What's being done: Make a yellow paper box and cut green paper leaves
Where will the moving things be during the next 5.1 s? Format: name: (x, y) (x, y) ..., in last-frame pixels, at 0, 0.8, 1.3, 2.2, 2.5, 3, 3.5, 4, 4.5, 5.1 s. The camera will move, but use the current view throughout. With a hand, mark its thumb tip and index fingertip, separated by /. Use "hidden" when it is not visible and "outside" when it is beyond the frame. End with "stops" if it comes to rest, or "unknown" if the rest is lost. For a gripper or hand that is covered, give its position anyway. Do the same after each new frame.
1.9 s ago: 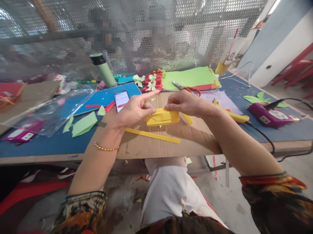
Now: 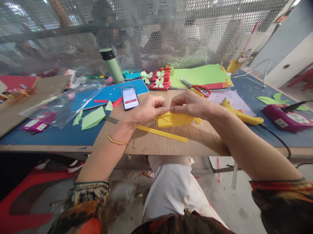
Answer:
yellow paper box: (174, 120) (171, 115) (173, 117) (170, 100) (168, 102) (171, 104) (169, 108) (166, 109) (168, 112) (164, 105)
left hand: (170, 112)/(162, 113) (166, 109)/(160, 112) (169, 105)/(154, 110) (168, 103)/(165, 97) (167, 101)/(165, 97) (170, 106)/(167, 100) (168, 108)/(166, 103) (160, 108)/(168, 100) (164, 109)/(172, 95) (171, 101)/(168, 98)
right hand: (169, 111)/(177, 115) (169, 100)/(184, 108) (170, 105)/(180, 108) (174, 87)/(178, 99) (171, 107)/(163, 91) (177, 98)/(167, 93) (176, 106)/(167, 94) (175, 108)/(168, 106) (171, 102)/(175, 105) unknown

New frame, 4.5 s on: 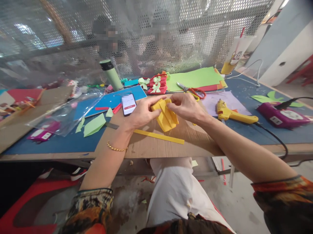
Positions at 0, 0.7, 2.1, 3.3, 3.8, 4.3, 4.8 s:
yellow paper box: (166, 115) (161, 109) (157, 109) (134, 95) (146, 104) (149, 106) (153, 108)
long yellow paper strip: (158, 136) (158, 136) (158, 136) (156, 138) (169, 128) stops
yellow hot glue gun: (233, 114) (233, 114) (233, 114) (233, 114) (233, 114) (234, 117) (229, 103)
left hand: (161, 113)/(169, 99) (167, 105)/(165, 102) (165, 104)/(163, 102) (139, 90)/(135, 89) (154, 99)/(148, 97) unknown

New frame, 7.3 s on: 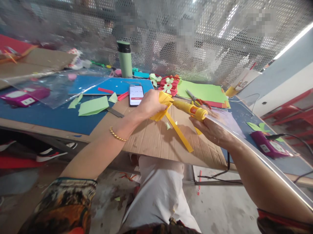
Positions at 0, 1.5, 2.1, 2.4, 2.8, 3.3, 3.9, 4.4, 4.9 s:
yellow paper box: (162, 106) (162, 105) (159, 100) (159, 100) (157, 100) (161, 105) stops
long yellow paper strip: (179, 131) (179, 131) (179, 131) (179, 131) (182, 107) (189, 96) (180, 99) stops
yellow hot glue gun: (192, 110) (208, 108) (202, 127) (218, 127) stops
left hand: (165, 108)/(163, 104) (163, 106)/(162, 102) (163, 102)/(161, 96) (161, 101)/(160, 96) (159, 102)/(159, 97) (162, 109)/(165, 103) (162, 109)/(168, 106) stops
right hand: (191, 117)/(198, 121) (206, 115)/(211, 117) (203, 126)/(192, 126) (181, 138)/(174, 140) (179, 112)/(180, 120) (192, 96)/(191, 103) (179, 99)/(182, 104) (177, 100)/(178, 102) (176, 100)/(179, 104)

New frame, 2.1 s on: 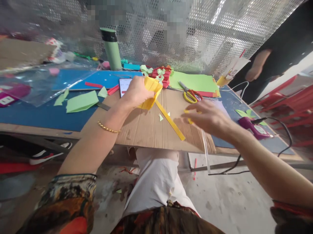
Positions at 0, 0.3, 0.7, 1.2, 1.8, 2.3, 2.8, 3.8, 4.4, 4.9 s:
yellow paper box: (151, 93) (151, 93) (149, 92) (152, 98) (155, 98) stops
long yellow paper strip: (170, 119) (171, 121) (170, 96) (177, 85) (170, 90) (173, 88) (172, 89) (172, 91) stops
yellow hot glue gun: (194, 117) (208, 115) stops
left hand: (155, 94)/(153, 88) (153, 93)/(152, 88) (151, 94)/(150, 90) (154, 101)/(157, 95) (154, 102)/(160, 98) (155, 102)/(158, 99) (155, 102)/(158, 99) (156, 104)/(160, 99) stops
right hand: (194, 116)/(184, 117) (174, 128)/(167, 131) (170, 103)/(171, 110) (182, 86)/(182, 93) (170, 91)/(174, 95) (169, 91)/(170, 93) (168, 91)/(170, 95) (168, 95)/(168, 96) (168, 97)/(167, 98) (169, 98)/(169, 101)

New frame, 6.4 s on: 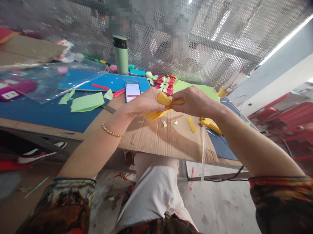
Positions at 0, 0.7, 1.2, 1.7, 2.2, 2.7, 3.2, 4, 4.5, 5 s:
yellow paper box: (159, 107) (160, 108) (154, 97) (161, 101) (167, 116) (181, 137) (171, 143) (182, 164) (177, 167) (177, 175)
long yellow paper strip: (178, 102) (176, 105) (170, 90) (172, 91) (177, 114) (191, 137) (182, 144) (183, 154) (192, 145) (190, 142)
left hand: (168, 110)/(165, 109) (168, 112)/(169, 109) (166, 86)/(157, 90) (164, 79)/(158, 87) (169, 88)/(173, 94) (182, 118)/(172, 118) (167, 126)/(168, 120) (173, 161)/(180, 159) (175, 159)/(176, 159) (186, 163)/(176, 163)
right hand: (173, 106)/(172, 109) (170, 97)/(175, 102) (174, 96)/(170, 102) (177, 110)/(172, 115) (196, 146)/(178, 137) (208, 155)/(189, 152) (191, 157)/(183, 157) (191, 154)/(192, 158) (203, 148)/(201, 136) (189, 155)/(188, 162)

